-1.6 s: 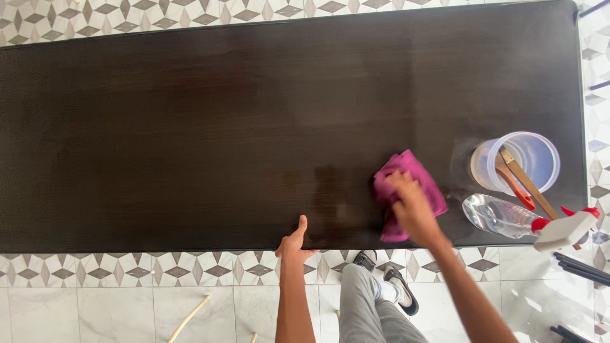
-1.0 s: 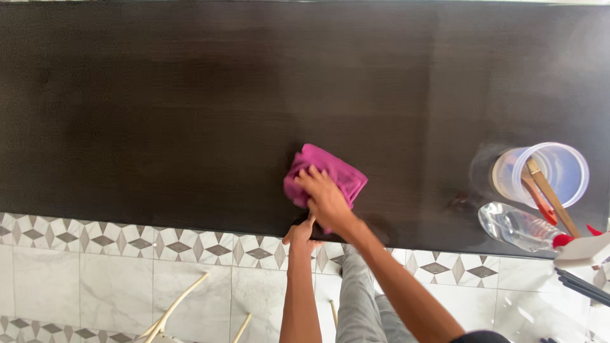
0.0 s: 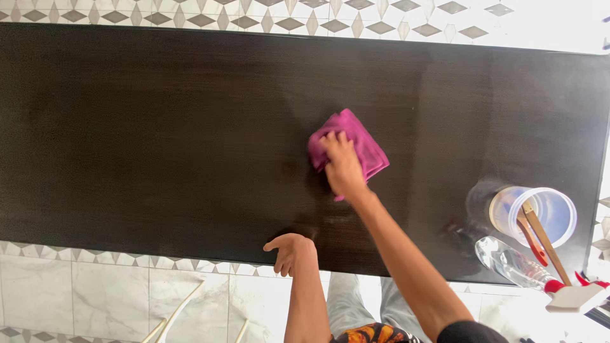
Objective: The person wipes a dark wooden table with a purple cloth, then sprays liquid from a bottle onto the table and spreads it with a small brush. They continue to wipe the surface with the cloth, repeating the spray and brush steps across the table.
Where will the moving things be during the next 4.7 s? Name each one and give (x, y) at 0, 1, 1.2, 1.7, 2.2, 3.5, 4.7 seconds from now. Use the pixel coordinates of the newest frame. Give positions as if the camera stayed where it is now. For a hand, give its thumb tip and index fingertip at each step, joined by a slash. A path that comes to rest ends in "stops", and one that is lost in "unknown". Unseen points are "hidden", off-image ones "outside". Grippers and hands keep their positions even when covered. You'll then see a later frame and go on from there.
purple cloth: (348, 151) (354, 97) (316, 145) (419, 114) (294, 120) (410, 133) (337, 273)
left hand: (266, 251)/(283, 271) (277, 250)/(296, 262) (275, 253)/(294, 264) (276, 254)/(294, 266) (264, 254)/(282, 268) (244, 262)/(263, 276) (283, 258)/(293, 248)
right hand: (333, 167)/(323, 144) (343, 107)/(335, 82) (309, 162)/(294, 141) (409, 118)/(412, 95) (286, 138)/(270, 122) (399, 142)/(399, 118) (330, 291)/(314, 275)

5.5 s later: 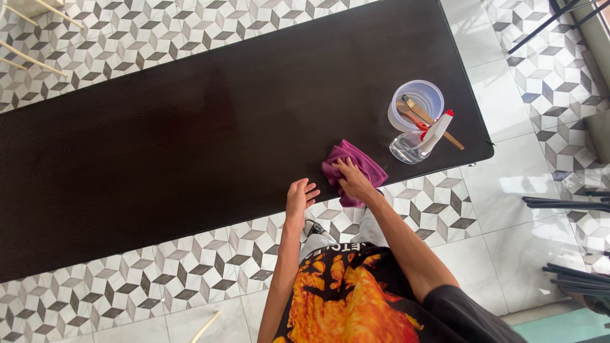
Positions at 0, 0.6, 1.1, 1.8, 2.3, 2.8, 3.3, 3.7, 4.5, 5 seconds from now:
purple cloth: (354, 171) (340, 154) (355, 143) (357, 142) (344, 139) stops
clear plastic tub: (417, 106) (417, 106) (417, 106) (392, 102) (362, 108) (362, 107) (349, 100) (352, 95) (327, 83) (327, 83)
red-handled paintbrush: (411, 114) (411, 114) (411, 114) (386, 112) (358, 120) (358, 123) (357, 107) (351, 106) (385, 46) (365, 75)
long wooden-handled brush: (432, 122) (432, 122) (432, 122) (405, 120) (382, 116) (383, 105) (364, 98) (363, 94) (349, 87) (349, 87)
clear spray bottle with white and red trigger: (418, 143) (418, 143) (418, 143) (418, 143) (418, 143) (418, 143) (418, 143) (418, 143) (418, 143) (381, 139)
left hand: (303, 180)/(306, 179) (333, 168)/(325, 164) (342, 172)/(331, 163) (345, 172)/(331, 164) (346, 171)/(331, 164) (348, 130)/(343, 137) (342, 129)/(340, 133) (341, 128)/(341, 133) (334, 157)/(333, 158) (392, 149)/(357, 131)
right hand: (340, 180)/(333, 164) (474, 88)/(463, 85) (426, 109)/(418, 118) (409, 111)/(412, 111) (380, 111)/(382, 116) (386, 119)/(387, 115) (366, 111)/(361, 104) (368, 121)/(360, 114) (407, 45)/(406, 57) (374, 71)/(381, 73)

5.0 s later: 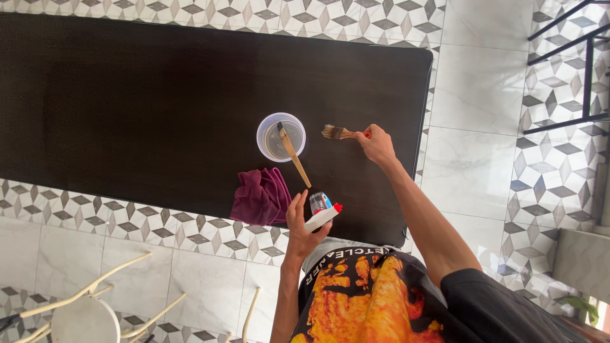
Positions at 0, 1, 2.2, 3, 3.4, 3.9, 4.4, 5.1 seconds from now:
red-handled paintbrush: (346, 134) (417, 143) (408, 220) (403, 246) (370, 228) (328, 228) (328, 190) (326, 183)
clear spray bottle with white and red trigger: (322, 211) (311, 210) (313, 213) (273, 255) (264, 258) (271, 254) (280, 244) (285, 239)
left hand: (329, 224)/(304, 192) (325, 214)/(316, 205) (323, 216)/(319, 208) (280, 259)/(275, 251) (270, 264)/(265, 257) (279, 258)/(273, 252) (287, 245)/(280, 239) (293, 236)/(286, 231)
right hand: (358, 133)/(367, 136) (430, 143)/(432, 143) (412, 229)/(412, 226) (410, 255)/(410, 251) (377, 237)/(378, 232) (335, 234)/(336, 229) (336, 190)/(335, 185) (335, 185)/(335, 182)

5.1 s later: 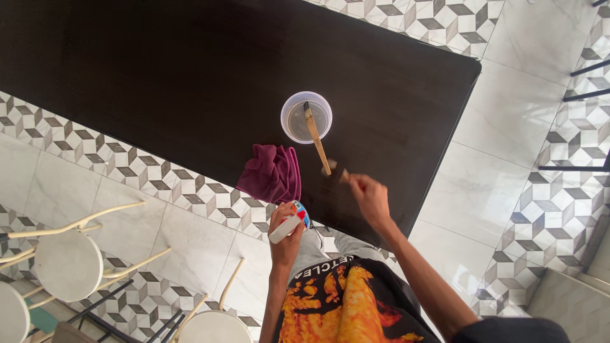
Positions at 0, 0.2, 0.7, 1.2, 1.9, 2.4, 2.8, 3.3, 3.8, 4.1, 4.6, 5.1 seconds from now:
red-handled paintbrush: (343, 176) (340, 206) (382, 137) (330, 133) (419, 149) (395, 134) (366, 194) (377, 149) (355, 206) (367, 146) (352, 198) (373, 154)
clear spray bottle with white and red trigger: (292, 221) (298, 210) (317, 190) (335, 185) (333, 183) (331, 172) (328, 163) (325, 164) (325, 167) (324, 166) (324, 165) (329, 169)
left hand: (301, 220)/(295, 214) (307, 211)/(301, 205) (329, 195)/(325, 188) (345, 192)/(344, 181) (343, 192)/(342, 178) (346, 179)/(339, 164) (344, 169)/(335, 156) (343, 170)/(332, 156) (341, 172)/(332, 155) (341, 172)/(332, 157) (341, 172)/(331, 156) (345, 176)/(335, 159)
right hand: (352, 180)/(352, 176) (350, 209)/(349, 203) (393, 140)/(394, 142) (335, 128)/(338, 127) (428, 162)/(423, 160) (404, 149)/(404, 142) (366, 215)/(369, 204) (380, 166)/(384, 162) (358, 222)/(359, 217) (369, 163)/(371, 158) (362, 217)/(360, 209) (372, 176)/(374, 168)

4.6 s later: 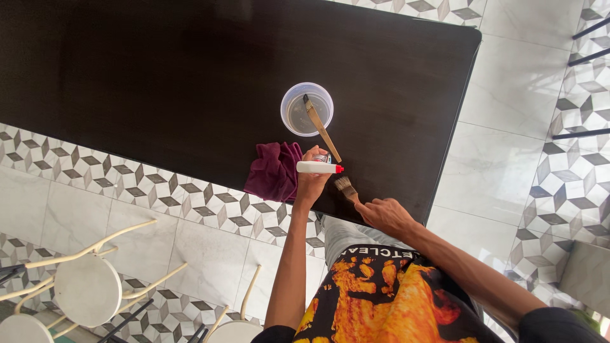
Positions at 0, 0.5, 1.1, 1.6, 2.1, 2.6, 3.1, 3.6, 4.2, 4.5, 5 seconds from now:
red-handled paintbrush: (351, 193) (367, 147) (362, 176) (344, 225) (425, 232) (351, 222) (372, 226) (414, 223) (368, 208) (432, 208) (400, 189)
clear spray bottle with white and red trigger: (318, 163) (324, 167) (326, 170) (327, 173) (324, 173) (323, 175) (324, 175) (326, 175) (326, 176) (325, 173) (320, 171)
left hand: (336, 169)/(324, 153) (341, 172)/(328, 156) (337, 179)/(331, 159) (338, 181)/(335, 163) (336, 181)/(332, 163) (335, 180)/(332, 162) (336, 181)/(333, 162) (337, 182)/(333, 164) (339, 180)/(335, 165) (338, 180)/(335, 162) (336, 177)/(330, 156)
right hand: (363, 212)/(359, 204) (368, 169)/(369, 161) (358, 198)/(364, 193) (341, 240)/(347, 238) (413, 240)/(421, 243) (348, 239)/(356, 235) (359, 239)/(380, 222) (403, 231)/(412, 231) (367, 221)/(373, 218) (419, 215)/(429, 214) (399, 202)/(406, 197)

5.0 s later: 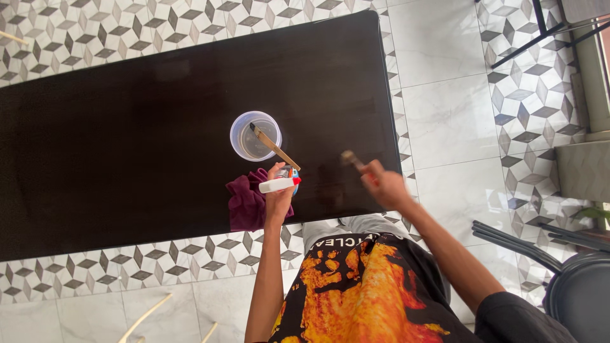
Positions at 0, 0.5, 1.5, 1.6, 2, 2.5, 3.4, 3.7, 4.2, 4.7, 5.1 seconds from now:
red-handled paintbrush: (359, 166) (334, 196) (372, 124) (359, 135) (349, 138) (325, 170) (318, 142) (333, 156) (310, 174) (350, 144) (318, 147)
clear spray bottle with white and red trigger: (281, 181) (276, 184) (289, 191) (292, 193) (293, 192) (292, 192) (291, 193) (292, 195) (296, 194) (289, 194) (290, 185)
left hand: (297, 180)/(284, 164) (290, 182)/(276, 166) (298, 188)/(287, 176) (302, 189)/(291, 177) (305, 189)/(292, 178) (304, 187)/(291, 177) (304, 191)/(289, 181) (305, 192)/(290, 181) (312, 195)/(294, 183) (302, 190)/(294, 186) (303, 183)/(292, 174)
right hand: (364, 178)/(368, 170) (346, 205)/(348, 198) (373, 142)/(376, 135) (364, 153)/(363, 142) (357, 151)/(359, 144) (340, 178)/(341, 171) (324, 161)/(325, 151) (341, 170)/(344, 163) (318, 182)/(323, 175) (352, 162)/(359, 153) (323, 163)/(328, 159)

